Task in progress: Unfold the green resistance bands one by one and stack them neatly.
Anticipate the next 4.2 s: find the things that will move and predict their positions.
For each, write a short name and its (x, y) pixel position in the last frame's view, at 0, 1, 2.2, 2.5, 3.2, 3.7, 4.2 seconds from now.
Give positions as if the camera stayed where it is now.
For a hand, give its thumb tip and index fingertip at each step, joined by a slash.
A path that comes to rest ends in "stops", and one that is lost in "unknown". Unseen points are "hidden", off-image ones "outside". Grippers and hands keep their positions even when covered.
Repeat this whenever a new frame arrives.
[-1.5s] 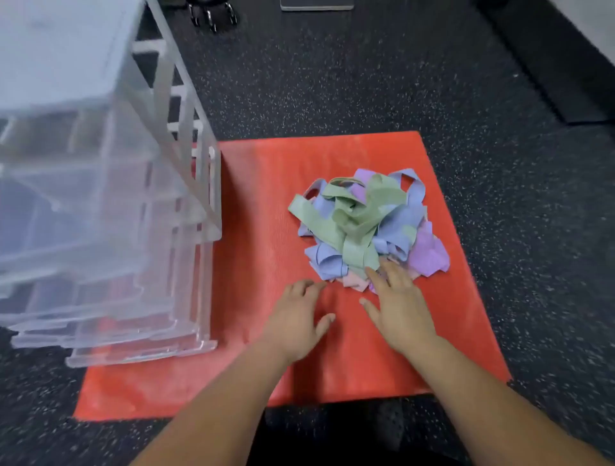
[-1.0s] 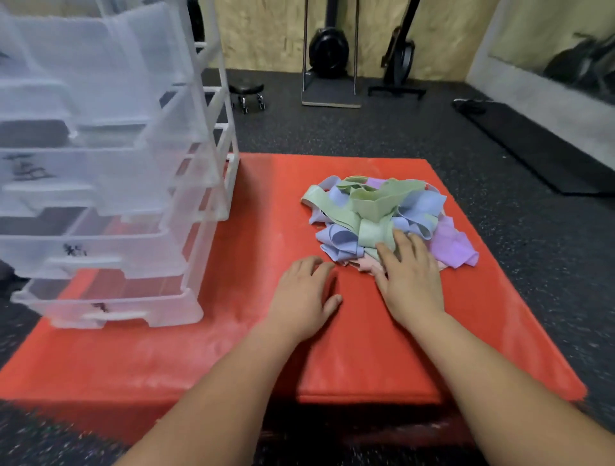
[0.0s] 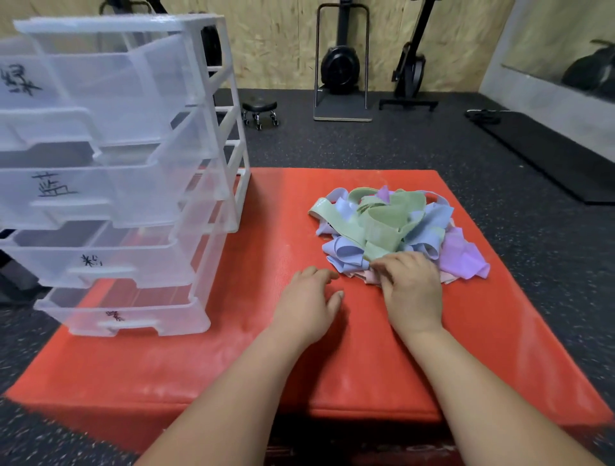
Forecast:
green resistance band: (380, 244) (366, 271) (369, 347) (362, 361) (369, 364) stops
green resistance band: hidden hidden (372, 276) (372, 276) (372, 276) (368, 266) (409, 263)
left hand: (341, 292)/(337, 277) (346, 265)/(355, 252) (276, 322)/(275, 324) (278, 357)/(275, 340) (307, 329)/(302, 302) (338, 296)/(335, 278) (340, 274)/(340, 261)
right hand: (380, 270)/(375, 266) (377, 286)/(377, 273) (442, 352)/(446, 329) (437, 371)/(438, 346) (429, 322)/(426, 296) (356, 279)/(360, 262) (401, 241)/(404, 239)

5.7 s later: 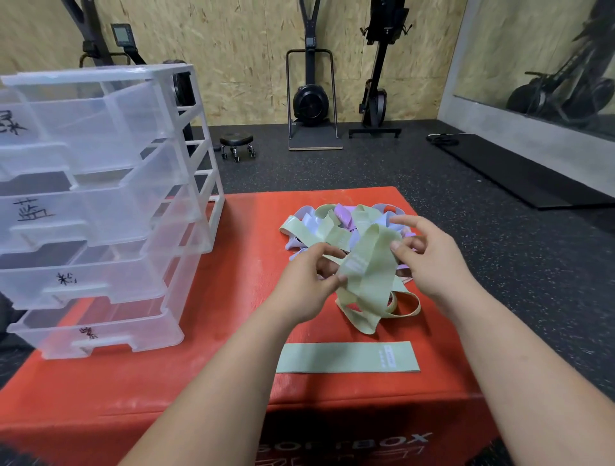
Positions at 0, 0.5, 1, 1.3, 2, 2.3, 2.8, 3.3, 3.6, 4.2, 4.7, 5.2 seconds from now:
green resistance band: (368, 271) (349, 265) (329, 265) (317, 274) (313, 282) (309, 281) (287, 315) (269, 305) (278, 293) (292, 290) (295, 278) (293, 285)
left hand: (339, 278)/(343, 260) (313, 268)/(313, 251) (279, 251)/(276, 232) (258, 256)/(255, 245) (249, 274)/(248, 261) (247, 276)/(246, 278) (235, 290)/(238, 279) (218, 293)/(225, 284) (215, 290)/(221, 280) (223, 295)/(226, 290) (226, 293)/(228, 289) (225, 299)/(228, 289)
right hand: (395, 244)/(389, 223) (379, 278)/(378, 264) (383, 282)/(378, 271) (372, 283)/(359, 276) (360, 306)/(356, 275) (361, 284)/(351, 271) (344, 326)/(331, 304) (316, 306)/(316, 305) (333, 290)/(324, 295) (361, 278)/(350, 274) (356, 258)/(352, 249) (348, 264)/(338, 252)

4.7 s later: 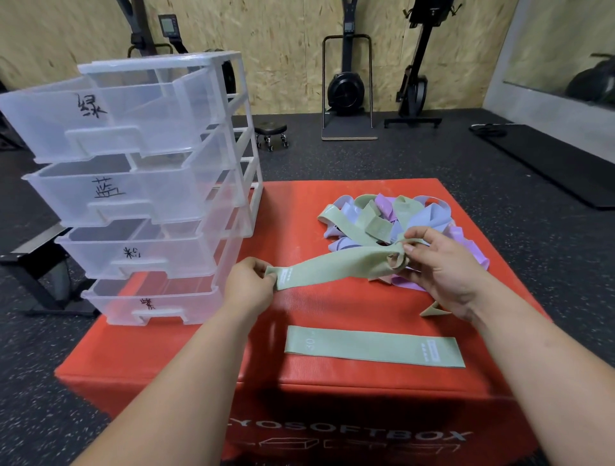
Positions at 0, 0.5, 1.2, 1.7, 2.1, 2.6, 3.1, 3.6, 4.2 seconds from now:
green resistance band: (338, 265) (336, 272) (341, 266) (346, 265) (330, 289) (313, 297) (319, 284) (359, 273) (361, 282)
left hand: (270, 276)/(271, 272) (268, 282)/(271, 273) (267, 278)/(269, 271) (272, 278)/(274, 265) (284, 278)/(288, 267) (289, 286)/(291, 277) (272, 288)/(276, 279) (292, 285)/(293, 277) (292, 290)/(293, 280)
right hand: (404, 249)/(401, 239) (395, 254)/(385, 242) (402, 266)/(393, 255) (402, 268)/(384, 255) (382, 286)/(379, 282) (326, 284)/(338, 272) (354, 274)/(360, 275) (423, 270)/(412, 241) (433, 278)/(405, 264)

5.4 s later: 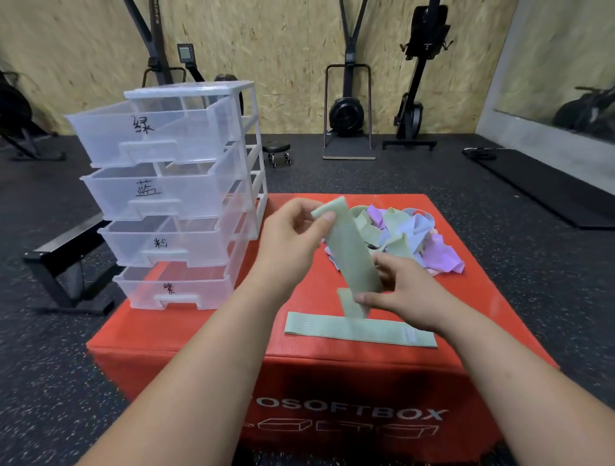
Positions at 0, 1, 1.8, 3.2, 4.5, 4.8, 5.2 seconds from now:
green resistance band: (353, 255) (359, 328) (361, 330) (361, 330) (361, 330) (361, 330) hidden
green resistance band: (401, 248) (401, 248) (407, 267) (361, 263) (368, 290) (361, 318) (359, 328)
left hand: (328, 218)/(327, 218) (295, 320)/(293, 306) (313, 318)/(316, 289) (351, 235)/(353, 234) (301, 288)/(301, 277) (294, 303)/(295, 291) (283, 317)/(295, 306)
right hand: (358, 300)/(354, 272) (415, 335)/(413, 319) (410, 309)/(405, 278) (369, 246)/(371, 229) (431, 288)/(431, 286) (427, 318)/(432, 310) (421, 330)/(421, 320)

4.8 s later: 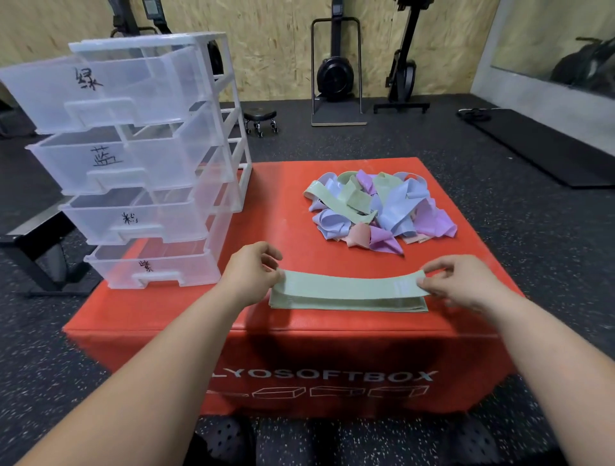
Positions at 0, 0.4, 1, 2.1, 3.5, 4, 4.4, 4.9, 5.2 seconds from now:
green resistance band: (350, 287) (348, 297) stops
green resistance band: (335, 204) (335, 204) (335, 204) (334, 198) (339, 222) (328, 216) (338, 229) (344, 263) (349, 282)
left hand: (280, 275)/(280, 263) (270, 290)/(282, 278) (281, 309)/(288, 273) (320, 255)/(318, 239) (340, 208)/(338, 204) (303, 187)/(303, 186) (276, 208)/(276, 211) (273, 257)/(270, 258) (279, 276)/(276, 271)
right hand: (418, 283)/(423, 275) (412, 297)/(412, 286) (417, 319)/(406, 288) (358, 225)/(362, 216) (348, 216)/(345, 208) (350, 243)/(348, 233) (385, 240)/(385, 236) (417, 260)/(410, 245) (419, 274)/(415, 260)

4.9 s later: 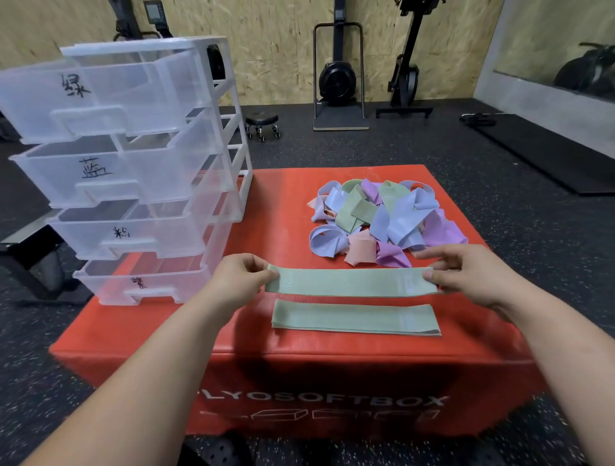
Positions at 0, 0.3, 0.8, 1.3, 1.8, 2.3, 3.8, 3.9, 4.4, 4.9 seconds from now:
green resistance band: (351, 282) (356, 302) (355, 314) stops
green resistance band: (357, 209) (357, 209) (357, 209) (357, 209) (357, 209) (357, 209) (356, 228) (357, 233) (350, 223) (350, 236)
left hand: (274, 273)/(271, 275) (281, 293)/(277, 289) (284, 298)/(281, 291) (288, 329)/(295, 290) (308, 311)/(305, 276) (322, 262)/(318, 243) (350, 226)/(356, 225) (355, 229)/(357, 228) (314, 203)/(315, 204) (282, 213)/(282, 213)
right hand: (429, 279)/(421, 261) (431, 293)/(426, 278) (426, 312)/(417, 296) (427, 340)/(411, 304) (411, 320)/(404, 288) (360, 240)/(363, 217) (363, 235)/(357, 211) (362, 232)/(355, 217) (373, 239)/(376, 229) (407, 249)/(409, 246)

